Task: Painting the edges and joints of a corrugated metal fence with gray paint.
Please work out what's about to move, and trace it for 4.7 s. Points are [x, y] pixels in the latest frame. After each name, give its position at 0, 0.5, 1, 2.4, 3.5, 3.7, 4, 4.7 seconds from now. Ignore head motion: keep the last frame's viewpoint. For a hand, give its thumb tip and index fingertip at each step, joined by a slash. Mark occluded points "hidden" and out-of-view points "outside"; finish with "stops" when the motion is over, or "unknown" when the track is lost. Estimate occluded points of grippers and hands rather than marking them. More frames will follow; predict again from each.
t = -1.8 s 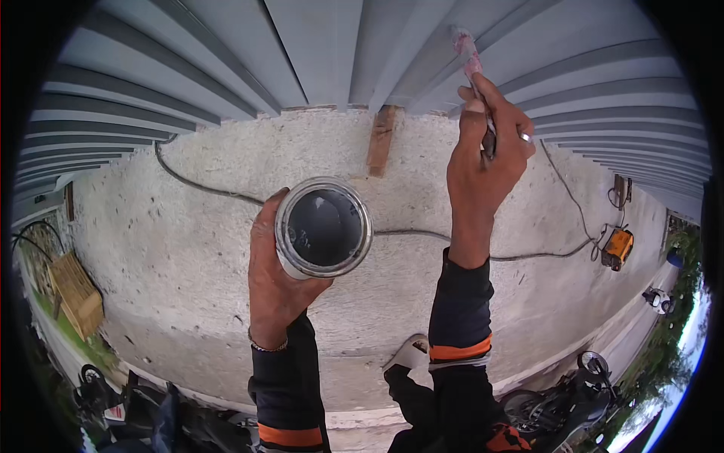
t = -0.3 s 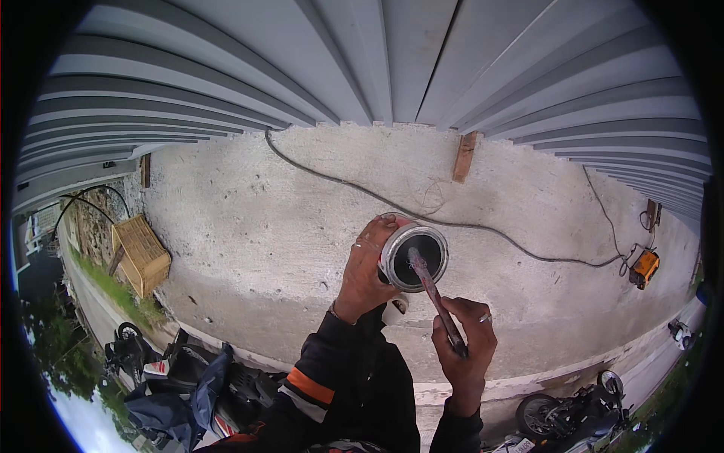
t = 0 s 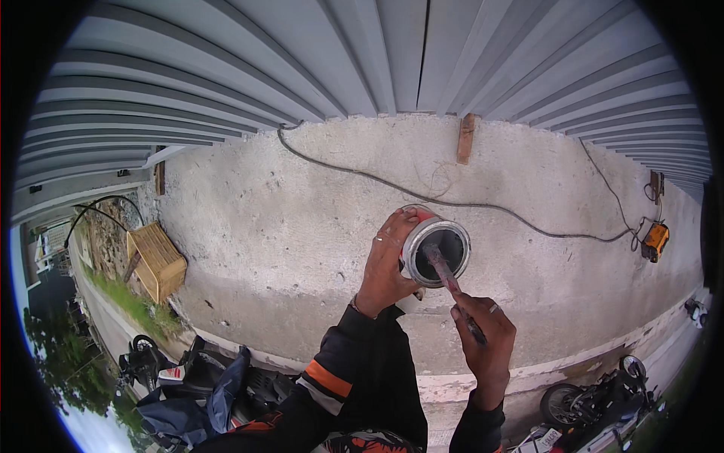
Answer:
open red can of gray paint: [434, 250] [420, 324] [415, 337] [326, 263] [296, 208] [295, 205] [286, 202] [262, 197]
paint-stained red-handled paintbrush: [451, 285] [438, 365] [419, 373] [342, 301] [309, 235] [308, 229] [298, 222] [336, 136]
left hand: [436, 273]/[419, 220] [419, 332]/[399, 293] [409, 343]/[391, 314] [334, 285]/[301, 230] [310, 228]/[279, 190] [308, 222]/[277, 186] [299, 219]/[266, 183] [275, 210]/[247, 185]
right hand: [455, 312]/[456, 291] [438, 380]/[443, 364] [424, 394]/[415, 378] [356, 340]/[343, 316] [310, 264]/[303, 249] [315, 255]/[306, 233] [303, 246]/[297, 223] [336, 152]/[337, 135]

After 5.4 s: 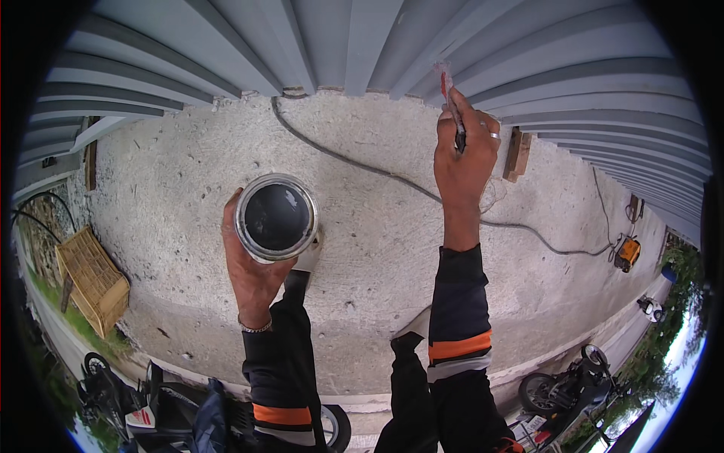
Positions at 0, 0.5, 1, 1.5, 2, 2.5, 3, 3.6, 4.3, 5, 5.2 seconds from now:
open red can of gray paint: [276, 217] [278, 213] [278, 214] [279, 212] [286, 208] [269, 210] [276, 205] [278, 206] [279, 202] [274, 203] [269, 202]
paint-stained red-handled paintbrush: [451, 103] [456, 102] [458, 102] [480, 110] [424, 124] [415, 101] [418, 85] [423, 66] [373, 95] [371, 98] [380, 109]
left hand: [304, 248]/[243, 194] [304, 244]/[243, 190] [304, 247]/[244, 189] [307, 244]/[243, 186] [312, 240]/[248, 180] [295, 239]/[233, 186] [305, 237]/[239, 181] [305, 236]/[242, 180] [306, 235]/[243, 178] [300, 237]/[238, 180] [297, 233]/[235, 180]
right hand: [443, 121]/[450, 96] [445, 123]/[451, 97] [447, 129]/[457, 103] [481, 135]/[486, 103] [424, 146]/[426, 117] [411, 121]/[414, 95] [412, 101]/[415, 75] [415, 92]/[420, 64] [373, 114]/[372, 90] [367, 120]/[369, 98] [376, 137]/[382, 112]

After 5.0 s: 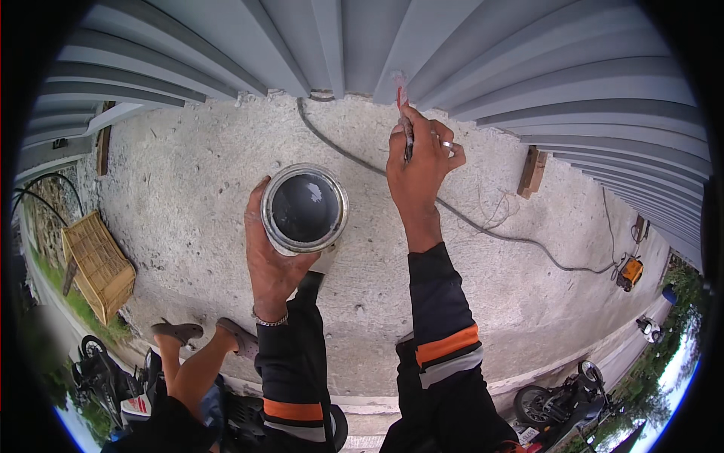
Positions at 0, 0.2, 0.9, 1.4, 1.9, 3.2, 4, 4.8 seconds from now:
open red can of gray paint: [304, 208] [298, 207] [327, 212] [357, 260] [444, 350] [485, 336] [433, 226] [443, 226]
paint-stained red-handled paintbrush: [404, 111] [416, 126] [361, 282] [360, 306] [463, 382] [531, 407] [523, 231] [487, 152]
left hand: [330, 244]/[268, 183] [325, 239]/[265, 182] [349, 249]/[288, 157] [352, 277]/[327, 201] [432, 355]/[453, 321] [469, 354]/[497, 294] [452, 263]/[417, 202] [453, 260]/[429, 218]
right hand: [398, 132]/[402, 111] [409, 152]/[417, 129] [377, 325]/[373, 294] [394, 342]/[371, 309] [448, 408]/[464, 388] [511, 433]/[543, 419] [507, 264]/[522, 244] [482, 159]/[488, 146]

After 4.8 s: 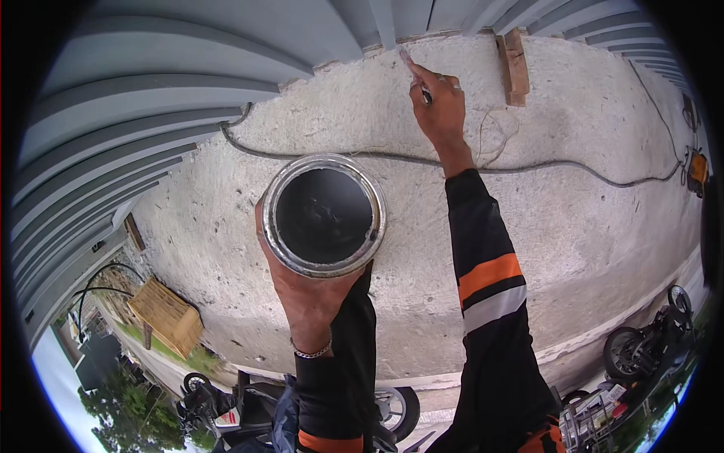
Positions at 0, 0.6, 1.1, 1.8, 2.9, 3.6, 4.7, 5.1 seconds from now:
open red can of gray paint: [324, 215] [316, 202] [320, 195] [331, 191] [319, 194] [291, 197] stops
paint-stained red-handled paintbrush: [415, 74] [405, 63] [413, 67] [413, 55] [407, 90] [363, 81] [369, 82] [376, 74]
left hand: [361, 251]/[296, 215] [357, 239]/[288, 198] [365, 234]/[292, 191] [371, 241]/[275, 175] [365, 238]/[277, 184] [330, 236]/[254, 197] [338, 240]/[243, 184] [339, 242]/[251, 186]
right hand: [414, 85]/[411, 66] [410, 78]/[404, 57] [413, 82]/[410, 62] [413, 70]/[408, 46] [404, 103]/[404, 83] [362, 96]/[360, 79] [366, 93]/[366, 76] [376, 88]/[371, 70]

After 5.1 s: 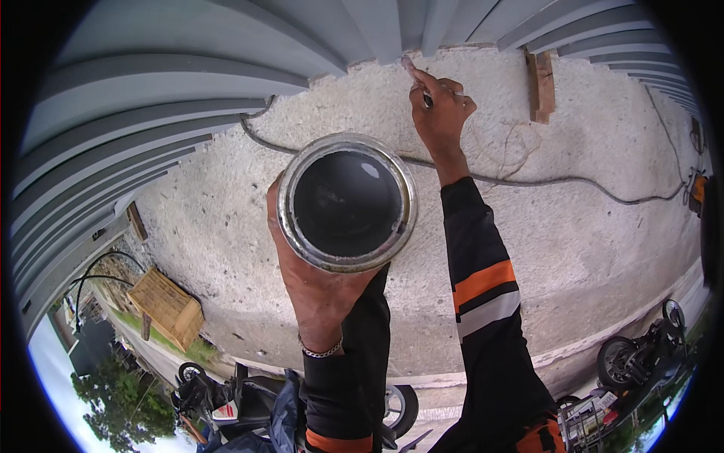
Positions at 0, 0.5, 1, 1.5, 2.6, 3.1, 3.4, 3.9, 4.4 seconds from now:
open red can of gray paint: [346, 203] [345, 202] [346, 210] [339, 211] [212, 271] [181, 246] [183, 242] [186, 238] [182, 243]
paint-stained red-handled paintbrush: [416, 79] [422, 86] [417, 99] hidden [340, 172] [320, 109] [339, 105] [314, 106] [296, 127]
left hand: [390, 253]/[295, 188] [391, 253]/[286, 183] [393, 255]/[298, 185] [366, 248]/[287, 191] [236, 295]/[190, 256] [201, 264]/[170, 244] [205, 263]/[168, 239] [205, 258]/[168, 233] [197, 260]/[168, 242]
right hand: [414, 93]/[412, 74] [417, 98]/[415, 81] [418, 117]/[416, 97] [411, 210]/[411, 192] [337, 186]/[340, 166] [317, 118]/[321, 101] [334, 112]/[341, 96] [307, 115]/[319, 102] [294, 137]/[300, 124]

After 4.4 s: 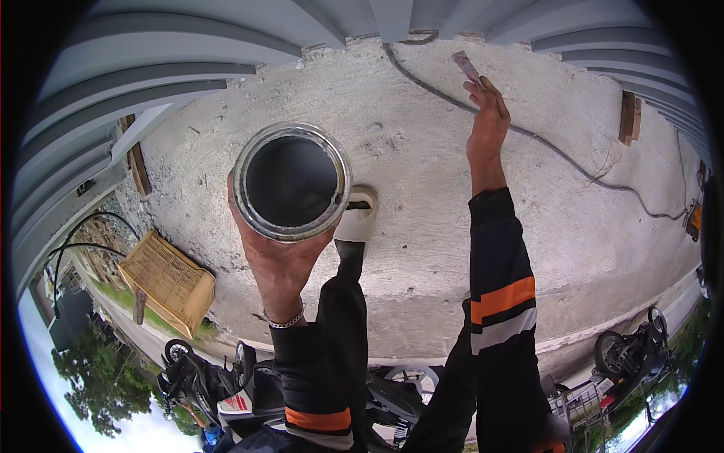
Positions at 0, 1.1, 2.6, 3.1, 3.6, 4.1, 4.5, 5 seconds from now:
open red can of gray paint: [292, 182] [245, 195] [211, 217] [210, 214] [208, 211] [204, 205] [201, 204] [218, 204]
paint-stained red-handled paintbrush: [473, 75] [391, 65] [320, 72] [299, 87] [278, 79] [279, 78] [270, 77] [346, 194]
left hand: [325, 216]/[256, 179] [289, 228]/[219, 198] [252, 243]/[186, 224] [250, 237]/[183, 217] [246, 235]/[185, 221] [241, 230]/[188, 213] [239, 228]/[181, 212] [256, 233]/[186, 194]
right hand: [477, 84]/[469, 72] [393, 74]/[394, 62] [320, 89]/[313, 66] [303, 97]/[295, 73] [276, 87]/[280, 73] [277, 86]/[280, 72] [271, 84]/[274, 71] [347, 202]/[349, 185]

